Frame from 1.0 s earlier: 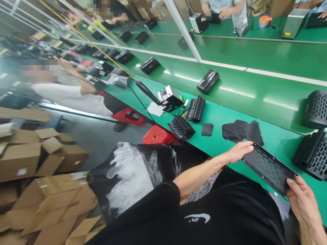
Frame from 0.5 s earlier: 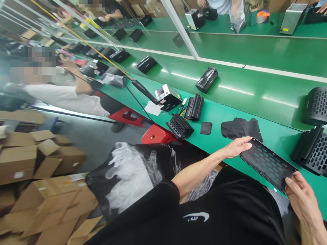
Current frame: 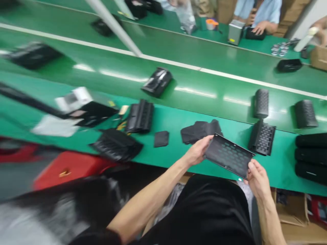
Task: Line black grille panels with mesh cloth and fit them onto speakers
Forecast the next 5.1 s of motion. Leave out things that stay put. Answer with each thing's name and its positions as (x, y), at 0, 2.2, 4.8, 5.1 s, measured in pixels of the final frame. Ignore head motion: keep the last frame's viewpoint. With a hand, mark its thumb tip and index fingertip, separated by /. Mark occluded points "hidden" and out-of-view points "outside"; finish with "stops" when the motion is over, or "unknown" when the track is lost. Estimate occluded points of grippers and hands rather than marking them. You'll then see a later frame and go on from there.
black grille panel: (229, 156) (219, 143) hidden hidden
left hand: (206, 138)/(222, 136) (214, 145)/(231, 131) (215, 137)/(232, 128) (214, 150)/(218, 118)

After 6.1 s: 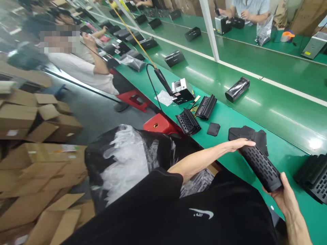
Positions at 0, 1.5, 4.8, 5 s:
black grille panel: (262, 167) (323, 126) stops
black speaker: (260, 167) (320, 126) stops
black grille panel: hidden (323, 175) (268, 170) (270, 176)
left hand: (257, 146)/(254, 146) (280, 121)/(303, 132) (258, 162)/(261, 155) (258, 163)/(259, 158)
right hand: (278, 172)/(273, 171) (316, 177)/(319, 184) (286, 180)/(291, 186) (284, 182)/(290, 189)

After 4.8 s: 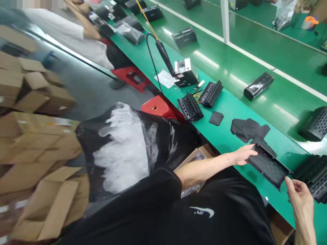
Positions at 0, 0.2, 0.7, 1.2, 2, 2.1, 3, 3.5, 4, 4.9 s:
black grille panel: (268, 165) (271, 171) (275, 180) (282, 186) (297, 194) (299, 197) (319, 172) (299, 175) (283, 166) hidden
black speaker: hidden hidden hidden hidden hidden hidden outside hidden hidden (307, 160)
left hand: (259, 156)/(262, 150) (260, 158)/(261, 153) (260, 161)/(263, 160) (262, 168)/(264, 166) (281, 163)/(284, 183) (281, 165)/(286, 184) (301, 147)/(320, 177) (281, 149)/(307, 178) (280, 155)/(290, 164) (290, 151)/(293, 135)
right hand: (285, 177)/(288, 182) (284, 178)/(287, 185) (291, 186)/(292, 193) (299, 194)/(295, 196) (324, 198)/(307, 190) outside outside unknown

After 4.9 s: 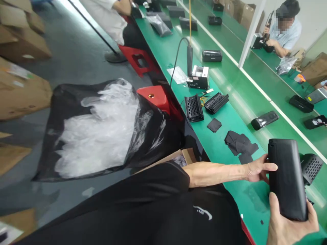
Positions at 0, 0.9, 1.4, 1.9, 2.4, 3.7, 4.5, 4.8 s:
black grille panel: hidden hidden hidden (242, 171) (289, 148) (288, 158) stops
black speaker: (287, 178) (292, 179) (277, 180) (249, 168) (287, 148) (287, 158) stops
black grille panel: hidden hidden hidden hidden hidden (229, 161) (240, 178) (241, 180)
black mesh cloth: hidden hidden hidden hidden (249, 168) (249, 168) (239, 180) (240, 181)
left hand: (275, 170)/(278, 158) (262, 162)/(270, 153) (256, 165)/(265, 146) (251, 152)/(249, 148) (250, 138)/(249, 139) (228, 152)/(230, 156) (236, 160)/(238, 167) (238, 159)/(239, 165)
right hand: (271, 196)/(315, 204) (269, 190)/(302, 181) (277, 203)/(297, 191) (249, 185)/(261, 182) (289, 156)/(278, 153) (244, 181)/(243, 184) (255, 170)/(255, 183) (256, 178)/(253, 190)

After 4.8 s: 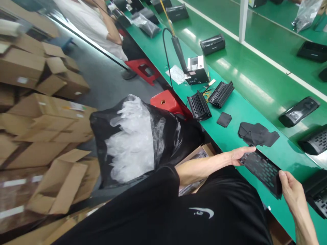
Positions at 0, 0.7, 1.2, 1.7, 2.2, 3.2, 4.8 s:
black grille panel: (262, 171) (276, 181) (272, 177) (272, 175) (275, 173) (274, 161) (276, 124)
black mesh cloth: (262, 171) (274, 180) (270, 176) (270, 174) (272, 172) (272, 162) (278, 125)
left hand: (256, 151)/(258, 156) (272, 162)/(269, 154) (271, 159)/(269, 155) (263, 165)/(271, 151) (262, 166)/(273, 150) (260, 148)/(269, 139) (271, 116)/(284, 123)
right hand: (280, 170)/(278, 180) (295, 193)/(296, 196) (287, 187)/(290, 191) (288, 187)/(290, 188) (290, 188)/(293, 185) (288, 172)/(284, 173) (298, 135)/(321, 121)

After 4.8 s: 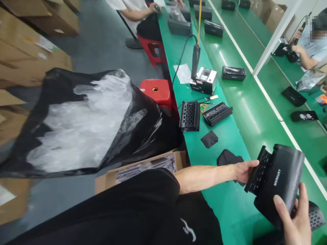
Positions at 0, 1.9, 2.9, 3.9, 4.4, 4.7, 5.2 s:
black grille panel: (259, 171) hidden (236, 214) (293, 183) stops
black speaker: (280, 185) (284, 238) (241, 213) (291, 183) stops
black grille panel: hidden hidden outside outside (232, 209) (212, 187) (225, 203)
black mesh cloth: hidden hidden hidden (245, 178) (245, 178) (247, 178) (256, 202)
left hand: (256, 162)/(266, 173) (262, 210)/(269, 196) (245, 188)/(246, 178) (241, 180)/(237, 181) (232, 182)/(230, 197) (212, 173)/(216, 174) (227, 185)/(226, 195)
right hand: (276, 198)/(299, 188) outside/(297, 237) unknown

